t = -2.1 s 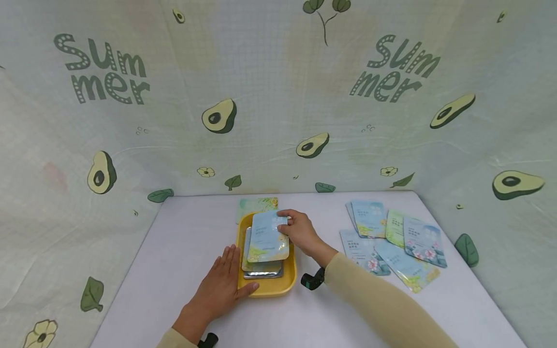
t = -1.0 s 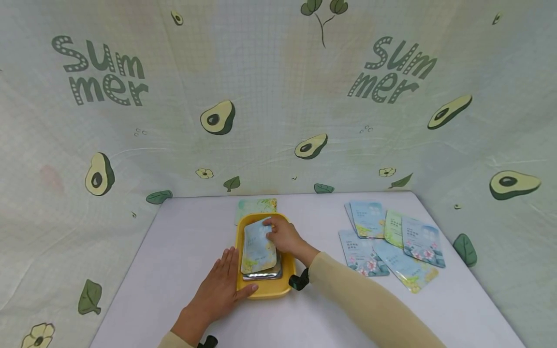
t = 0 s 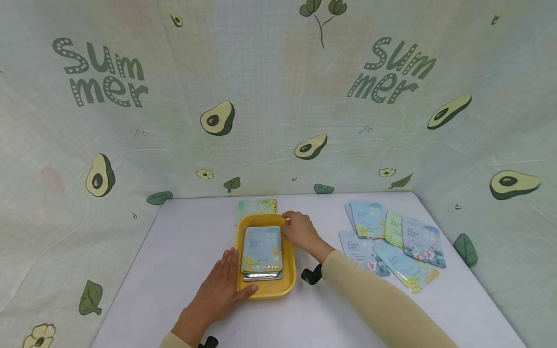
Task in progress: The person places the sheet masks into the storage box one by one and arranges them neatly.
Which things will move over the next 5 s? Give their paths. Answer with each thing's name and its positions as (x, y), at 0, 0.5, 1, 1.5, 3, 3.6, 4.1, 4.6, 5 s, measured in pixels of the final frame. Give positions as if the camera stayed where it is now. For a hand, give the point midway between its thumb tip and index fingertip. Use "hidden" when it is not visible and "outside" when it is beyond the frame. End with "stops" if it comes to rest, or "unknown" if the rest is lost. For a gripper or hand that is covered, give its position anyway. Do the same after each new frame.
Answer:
blue sheet mask with pink lotus flowers: (362, 252) (362, 252) (358, 251) (344, 247) (325, 248) stops
right hand: (283, 222) (327, 231) (362, 266) (342, 266) (323, 241) (326, 235) (329, 233) stops

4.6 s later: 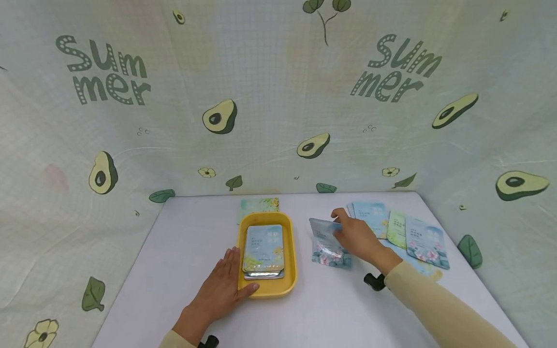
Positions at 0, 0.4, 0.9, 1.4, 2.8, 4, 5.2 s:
blue sheet mask with pink lotus flowers: (329, 243) (329, 244) (324, 242) (324, 240) (275, 233) (261, 244) (264, 248)
right hand: (335, 228) (333, 229) (331, 232) (333, 229) (282, 220) (268, 233) (286, 221)

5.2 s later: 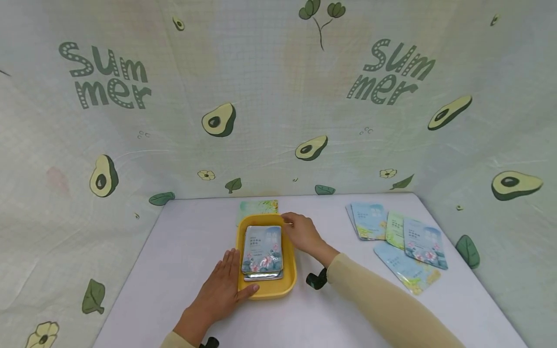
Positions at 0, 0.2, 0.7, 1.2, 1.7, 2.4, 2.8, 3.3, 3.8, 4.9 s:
light blue sheet mask with yellow flowers: (406, 268) (406, 268) (406, 268) (406, 266) (387, 263) (328, 254) (321, 250) (320, 249) (322, 249) (325, 243)
right hand: (284, 222) (297, 225) (368, 243) (420, 273) (388, 283) (324, 284) (324, 247) (316, 244) (320, 244) (324, 232)

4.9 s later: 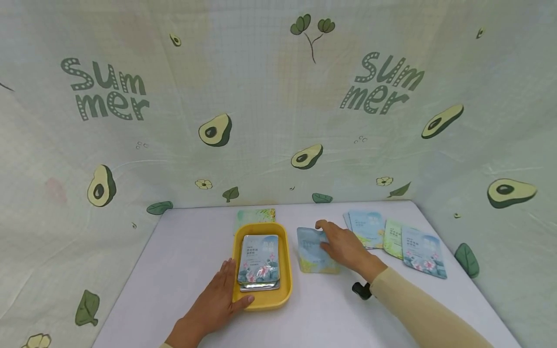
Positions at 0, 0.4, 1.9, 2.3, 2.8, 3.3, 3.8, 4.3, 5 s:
light blue sheet mask with yellow flowers: (317, 250) (315, 243) (317, 249) (318, 251) (315, 245) (301, 241) (276, 246) (258, 253) (257, 255)
right hand: (320, 239) (320, 241) (325, 238) (327, 239) (325, 233) (310, 228) (284, 232) (264, 239) (263, 244)

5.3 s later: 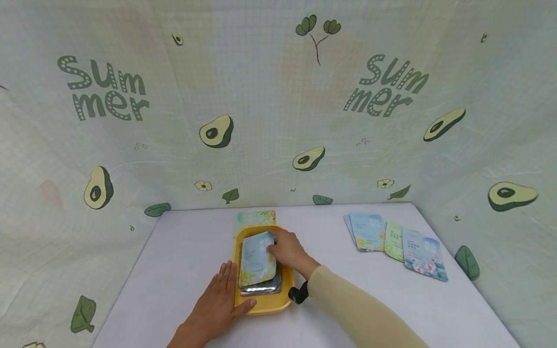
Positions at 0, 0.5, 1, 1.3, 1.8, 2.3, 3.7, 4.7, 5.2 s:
light blue sheet mask with yellow flowers: (368, 232) (368, 232) (368, 232) (367, 231) (351, 239) (341, 251) (337, 251) (328, 256) (324, 261)
right hand: (268, 241) (308, 230) (361, 240) (356, 247) (335, 261) (320, 269) (344, 244) (334, 242) (331, 245)

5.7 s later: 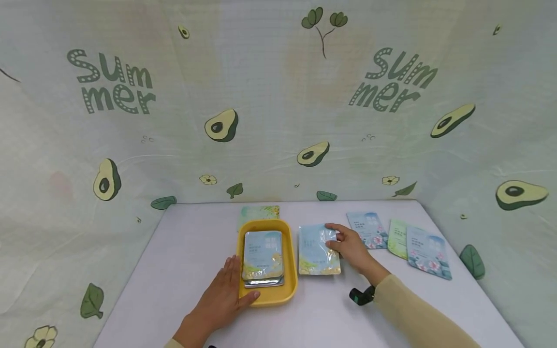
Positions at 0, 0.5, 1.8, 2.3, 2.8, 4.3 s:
light blue sheet mask with yellow flowers: (319, 249) (318, 242) (266, 247) (260, 251) stops
right hand: (329, 237) (328, 229) (274, 234) (267, 235) (269, 236) (375, 237)

